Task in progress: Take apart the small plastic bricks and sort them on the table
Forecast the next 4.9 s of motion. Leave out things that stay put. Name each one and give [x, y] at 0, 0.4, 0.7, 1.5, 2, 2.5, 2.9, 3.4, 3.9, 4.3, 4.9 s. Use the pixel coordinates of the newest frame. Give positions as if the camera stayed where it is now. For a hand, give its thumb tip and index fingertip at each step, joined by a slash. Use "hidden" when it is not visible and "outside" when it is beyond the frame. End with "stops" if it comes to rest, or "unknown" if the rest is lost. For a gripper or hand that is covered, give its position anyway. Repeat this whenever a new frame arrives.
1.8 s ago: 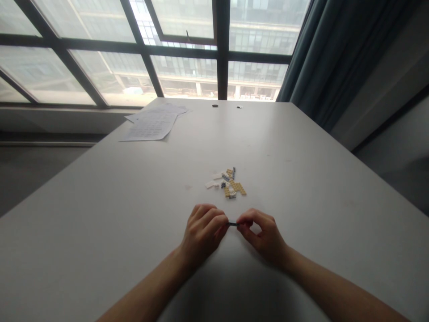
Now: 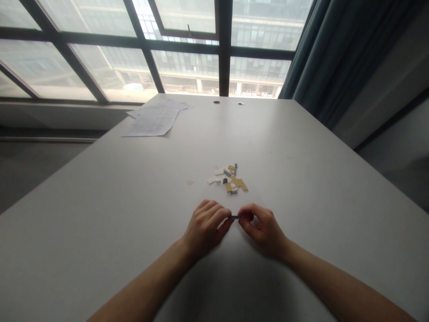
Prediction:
right hand: [243, 221]/[240, 220] [243, 222]/[241, 219] [243, 222]/[240, 219] [242, 221]/[240, 218] [242, 214]/[244, 228] [240, 218]/[241, 221] [241, 221]/[240, 219] [240, 224]/[241, 221] [236, 225]/[240, 224] [238, 227]/[237, 219] [239, 227]/[236, 216]

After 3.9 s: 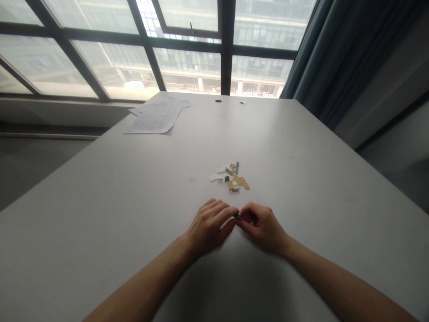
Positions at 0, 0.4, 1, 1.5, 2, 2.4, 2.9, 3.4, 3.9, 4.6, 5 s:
black axle plate: [237, 216] [237, 216] [236, 215] [230, 210] [223, 206] [218, 203] stops
gray wedge plate: [239, 217] [239, 217] [239, 218] [238, 219] [238, 217] [237, 215] [236, 215] [237, 215] [241, 208] stops
left hand: [235, 220]/[239, 216] [234, 220]/[239, 218] [236, 220]/[240, 218] [237, 222]/[237, 223] [222, 206]/[223, 206] [206, 193]/[208, 191] [219, 206]/[222, 195] [219, 203]/[217, 195] [221, 177]/[225, 173] [225, 171]/[227, 172] [225, 169]/[225, 169]
right hand: [238, 222]/[241, 220] [239, 224]/[239, 216] [240, 223]/[238, 213] [238, 226]/[236, 217] [233, 227]/[239, 217] [237, 222]/[237, 209] [236, 222]/[237, 208] [237, 222]/[236, 212] [241, 217]/[240, 204] [240, 216]/[239, 205] [241, 214]/[240, 201]

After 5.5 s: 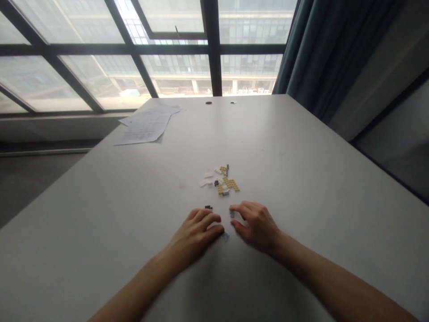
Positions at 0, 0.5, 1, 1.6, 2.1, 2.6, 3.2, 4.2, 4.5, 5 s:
gray wedge plate: [225, 235] [220, 235] [217, 231] [217, 229] stops
long tan plate: [229, 182] [229, 182] [229, 182] [229, 182] [229, 182] [229, 182] [229, 182] [224, 182] [225, 182] [216, 190]
short tan plate: [221, 190] [221, 190] [221, 190] [221, 190] [213, 188] [205, 187] hidden hidden hidden hidden
small black brick: [217, 183] [217, 183] [217, 183] [217, 183] [209, 183] [201, 183] hidden hidden hidden hidden
left hand: [218, 232]/[223, 231] [213, 229]/[217, 228] [204, 222]/[207, 223] [199, 220]/[202, 221] [218, 198]/[225, 192] [198, 189]/[204, 184] [215, 195]/[220, 184] [224, 186]/[226, 177] [225, 185]/[225, 178] [218, 200]/[205, 187]
right hand: [234, 223]/[229, 213] [227, 239]/[233, 242] [225, 240]/[228, 243] [225, 241]/[224, 243] [223, 241]/[224, 244] [222, 240]/[221, 241] [222, 240]/[221, 241] [222, 240]/[223, 243] [221, 240]/[223, 243] [223, 238]/[218, 231]

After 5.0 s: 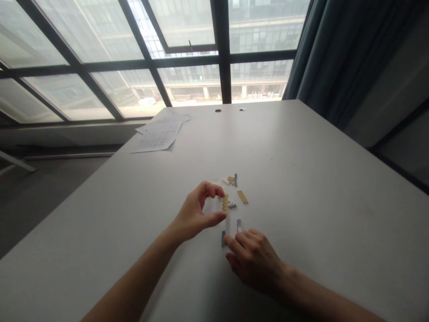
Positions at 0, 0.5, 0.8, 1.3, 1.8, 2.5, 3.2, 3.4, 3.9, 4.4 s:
long tan plate: [225, 205] [214, 241] [216, 238] [209, 243] [211, 246] [208, 252] stops
long tan plate: [243, 197] [243, 197] [243, 197] [243, 197] [243, 197] [243, 197] [243, 197] [243, 197] [247, 204] [239, 228]
left hand: [226, 215]/[214, 200] [215, 253]/[210, 229] [219, 254]/[216, 223] [220, 251]/[210, 226] [218, 254]/[217, 234] [212, 261]/[215, 236] [207, 261]/[211, 236] [207, 261]/[211, 236] [206, 251]/[206, 229] [218, 255]/[217, 238]
right hand: [230, 254]/[226, 245] [218, 240]/[218, 257] [216, 241]/[226, 247] [220, 238]/[216, 252] [213, 250]/[225, 254] [253, 201]/[256, 204] [248, 204]/[238, 188] [248, 204]/[240, 192] [263, 203]/[243, 199] [256, 227]/[232, 224]

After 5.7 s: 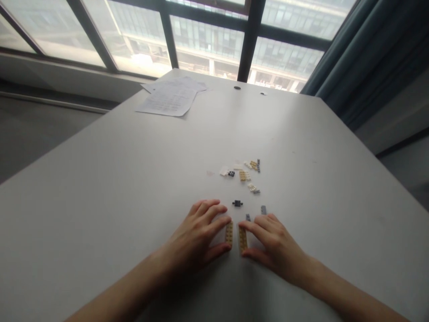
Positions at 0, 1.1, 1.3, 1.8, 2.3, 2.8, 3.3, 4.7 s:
long tan plate: [243, 239] [289, 202] [290, 202] [288, 204] [243, 239] [236, 244] [237, 236] [237, 235]
left hand: [227, 245]/[232, 223] [222, 237]/[230, 222] [223, 237]/[231, 222] [223, 238]/[231, 221] [226, 241]/[231, 222] [226, 244]/[231, 224] stops
right hand: [244, 252]/[240, 229] [302, 205]/[268, 202] [302, 204]/[269, 203] [301, 211]/[267, 204] [239, 258]/[238, 230] [235, 260]/[233, 233] [234, 252]/[232, 226] [234, 249]/[233, 224]

